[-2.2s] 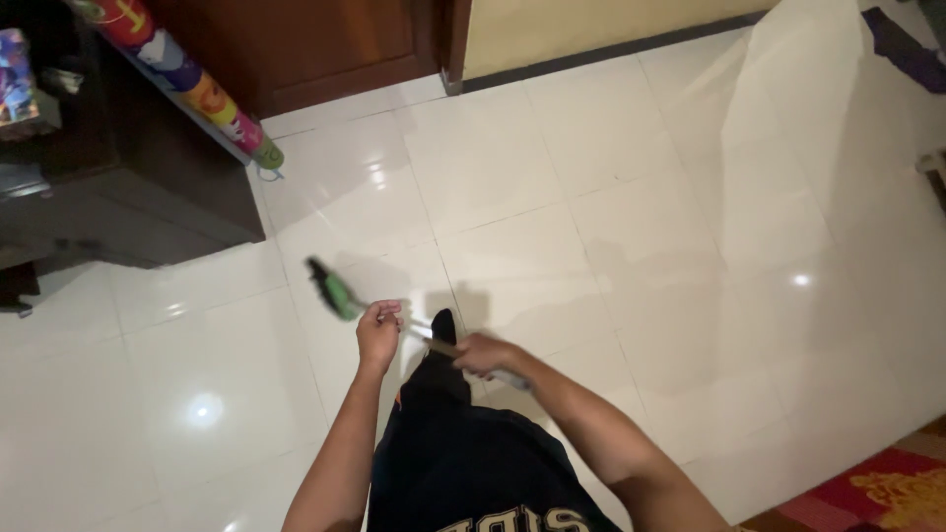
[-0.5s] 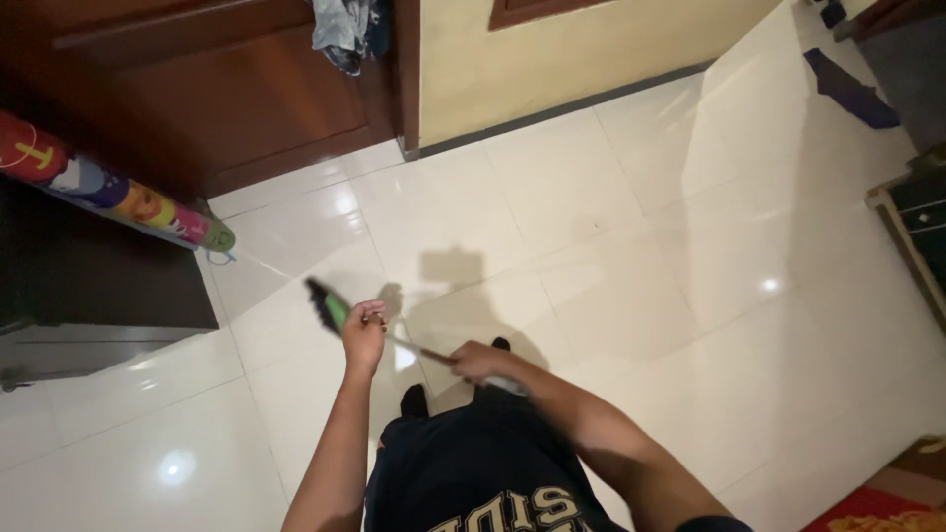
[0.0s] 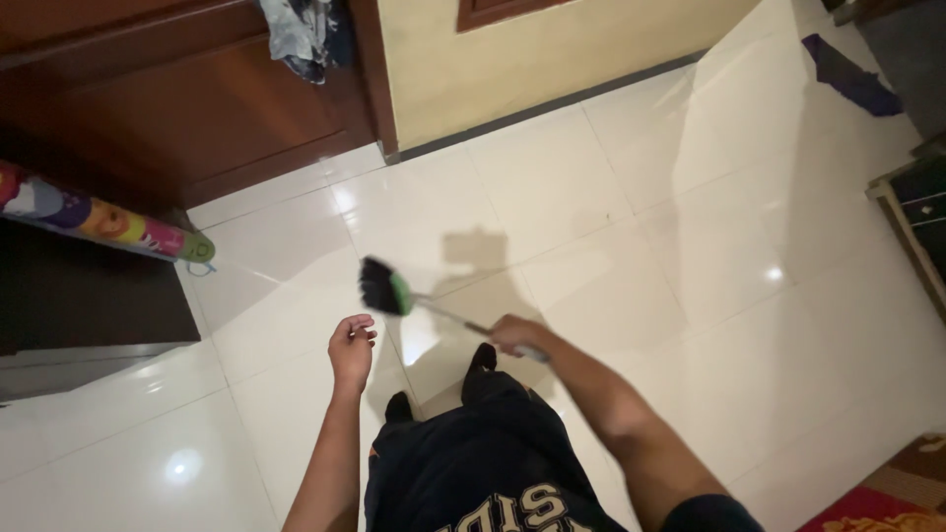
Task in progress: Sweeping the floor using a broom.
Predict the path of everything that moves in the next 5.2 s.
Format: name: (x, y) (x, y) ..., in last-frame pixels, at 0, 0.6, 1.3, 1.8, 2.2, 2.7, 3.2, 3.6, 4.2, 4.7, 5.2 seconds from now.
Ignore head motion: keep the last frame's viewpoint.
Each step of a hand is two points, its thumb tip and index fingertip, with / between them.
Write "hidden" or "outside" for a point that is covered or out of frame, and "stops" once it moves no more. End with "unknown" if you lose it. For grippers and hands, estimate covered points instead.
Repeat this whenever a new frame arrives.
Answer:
broom with green head and black bristles: (449, 315) (611, 259) (435, 356) (508, 314) (610, 273) (533, 352) (487, 408) (603, 317) (681, 257) (540, 337) (422, 477)
left hand: (359, 328)/(370, 318) (402, 307)/(410, 297) (422, 315)/(429, 304) (394, 351)/(401, 342) (399, 380)/(406, 369) (428, 448)/(430, 435) (459, 473)/(459, 460) (510, 408)/(510, 396) (518, 371)/(520, 359) (470, 431)/(471, 418) outside/(384, 524)
right hand: (491, 341)/(495, 347) (601, 299)/(605, 303) (471, 368)/(470, 372) (553, 329)/(560, 335) (624, 309)/(629, 313) (582, 375)/(580, 378) (528, 400)/(528, 402) (658, 321)/(664, 325) (706, 297)/(710, 303) (587, 348)/(586, 352) (466, 465)/(470, 466)

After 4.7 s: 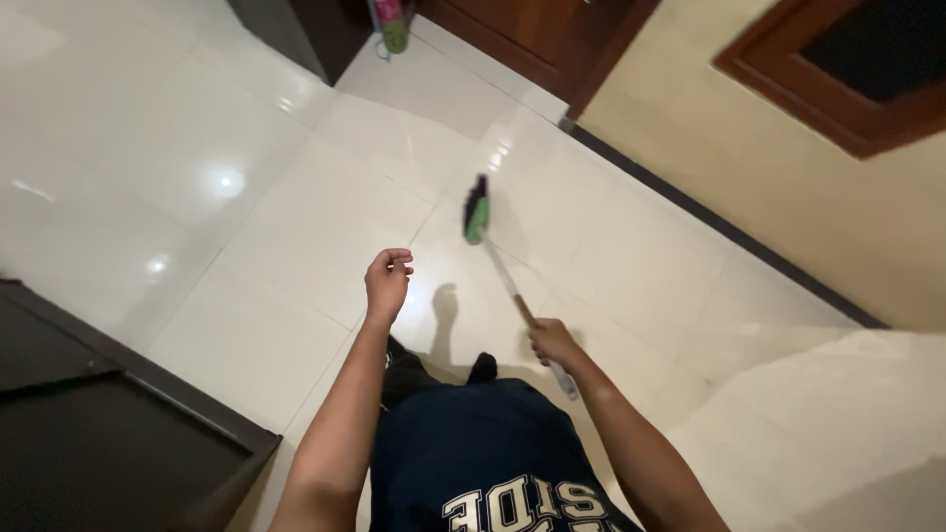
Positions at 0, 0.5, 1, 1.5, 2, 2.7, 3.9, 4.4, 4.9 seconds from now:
broom with green head and black bristles: (511, 287) (338, 252) (267, 245) (225, 194) (211, 109) (372, 172) (479, 282) (563, 324) (681, 379)
left hand: (398, 259)/(409, 254) (275, 246)/(286, 238) (196, 256)/(205, 244) (176, 250)/(185, 239) (178, 234)/(185, 224) (220, 206)/(230, 197) (443, 240)/(453, 239) (502, 253)/(512, 254) (538, 257)/(548, 258)
right hand: (530, 332)/(526, 335) (369, 282)/(370, 286) (296, 274)/(301, 281) (252, 213)/(256, 220) (240, 133)/(237, 136) (398, 200)/(401, 205) (498, 341)/(492, 341) (573, 368)/(571, 375) (646, 418)/(647, 423)

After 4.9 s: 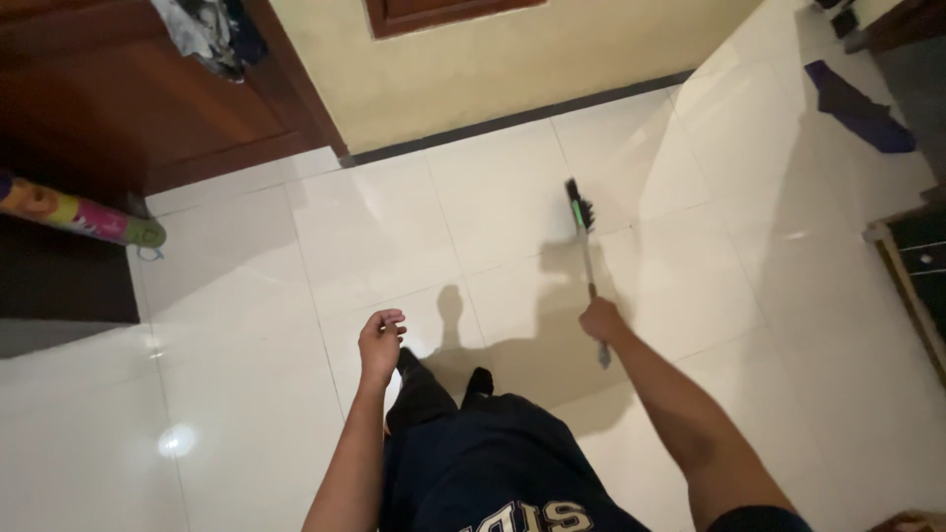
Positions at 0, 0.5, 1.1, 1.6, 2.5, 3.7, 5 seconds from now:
broom with green head and black bristles: (588, 273) (448, 283) (374, 282) (519, 207) (517, 235) (705, 208) (584, 294)
left hand: (390, 321)/(399, 313) (381, 260)/(391, 254) (358, 242)/(367, 236) (386, 223)/(395, 217) (490, 185)/(499, 182) (560, 176)/(568, 175) (651, 141)/(657, 147)
right hand: (594, 326)/(599, 327) (483, 320)/(485, 325) (398, 305)/(410, 313) (538, 242)/(544, 251) (555, 264)/(553, 273) (684, 246)/(684, 251) (559, 293)/(547, 297)

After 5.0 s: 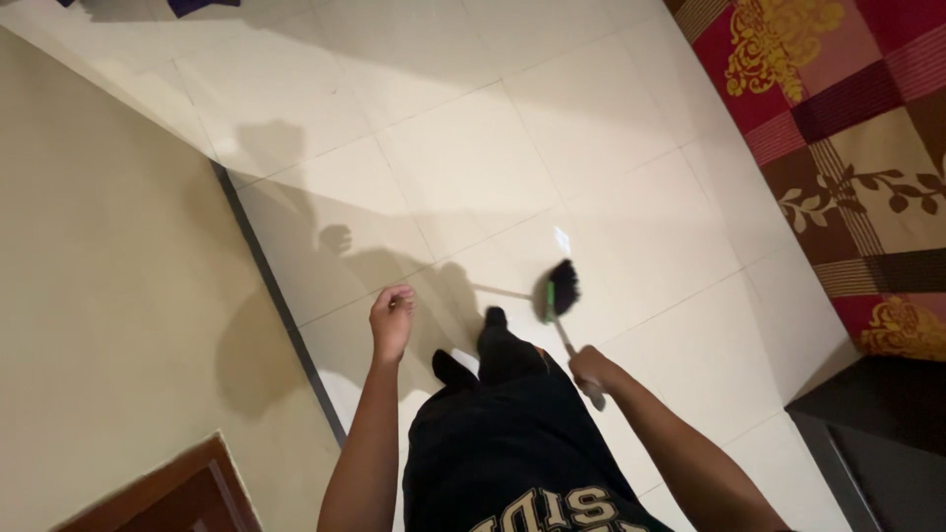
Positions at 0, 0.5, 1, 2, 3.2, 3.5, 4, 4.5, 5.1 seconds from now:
broom with green head and black bristles: (563, 335) (438, 227) (452, 189) (497, 260) (272, 49) (270, 129) (307, 81) outside (305, 50)
left hand: (402, 296)/(409, 288) (344, 296)/(352, 286) (328, 245)/(335, 235) (342, 153)/(352, 148) (184, 129)/(193, 119) (180, 113)/(184, 104) (186, 73)/(183, 60) (220, 83)/(216, 74) (244, 107)/(236, 98)
right hand: (572, 367)/(575, 376) (458, 249)/(465, 254) (471, 235)/(471, 242) (501, 289)/(505, 294) (314, 64)/(323, 77) (314, 114)/(323, 123) (348, 55)/(354, 56) outside (346, 12)/(347, 27)

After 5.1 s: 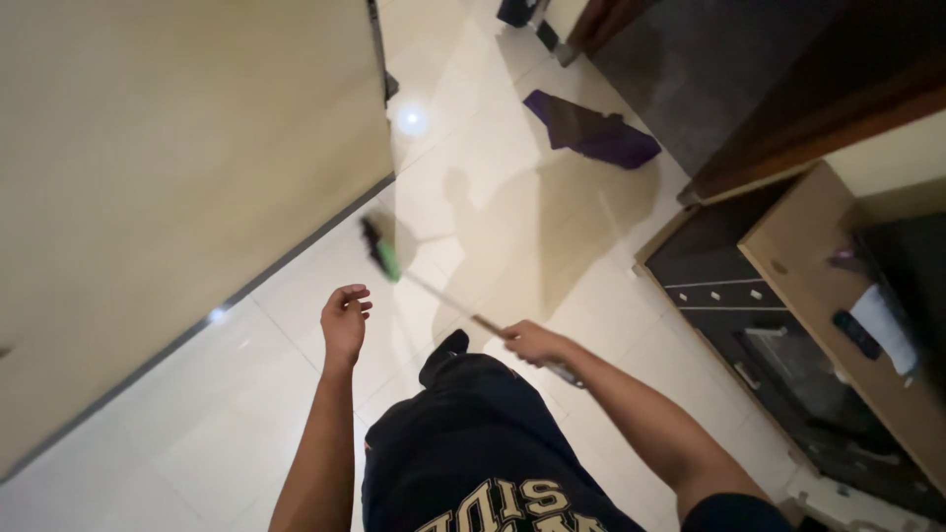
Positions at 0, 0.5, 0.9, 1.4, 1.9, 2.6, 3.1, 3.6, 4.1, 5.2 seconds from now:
broom with green head and black bristles: (460, 309) (382, 419) (441, 384) (628, 279) (523, 349) (563, 348) (656, 294) (528, 493) (555, 456) (607, 321)
left hand: (354, 301)/(364, 289) (330, 384)/(340, 372) (353, 423)/(359, 410) (405, 393)/(410, 379) (443, 402)/(447, 387) (461, 450)/(461, 436) (489, 490)/(488, 474) outside outside (535, 360)/(538, 345)
right hand: (505, 345)/(498, 341) (428, 430)/(438, 434) (491, 396)/(497, 401) (633, 316)/(638, 312) (578, 370)/(580, 373) (611, 346)/(621, 349) (671, 329)/(655, 312) (577, 492)/(577, 491) (597, 453)/(610, 455) (653, 340)/(654, 345)

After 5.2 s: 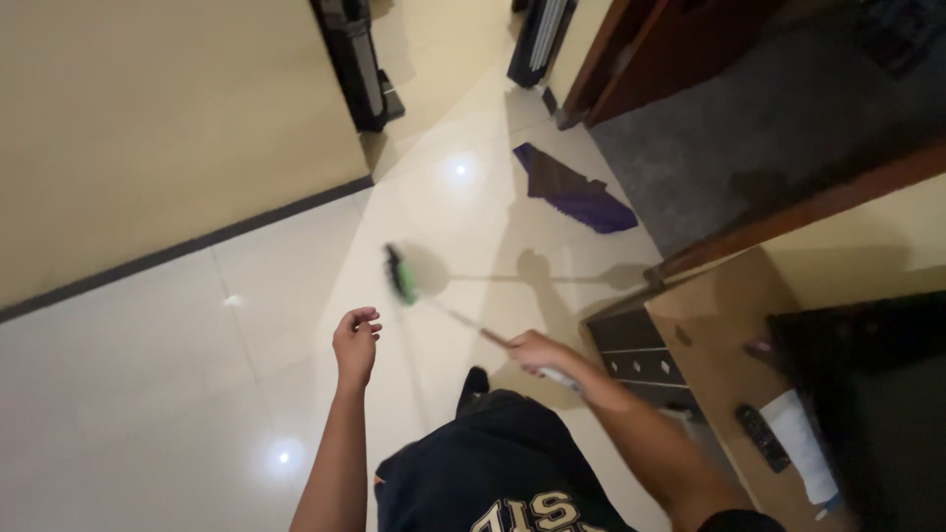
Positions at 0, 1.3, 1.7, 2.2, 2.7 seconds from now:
broom with green head and black bristles: (470, 324) (605, 261) (514, 249) (605, 260) (688, 219)
left hand: (364, 323)/(374, 311) (419, 181)/(432, 177) (451, 166)/(463, 164) (503, 123)/(514, 125) (569, 100)/(578, 102)
right hand: (510, 356)/(512, 363) (602, 311)/(604, 320) (537, 294)/(531, 300) (623, 289)/(613, 277) (668, 248)/(669, 252)

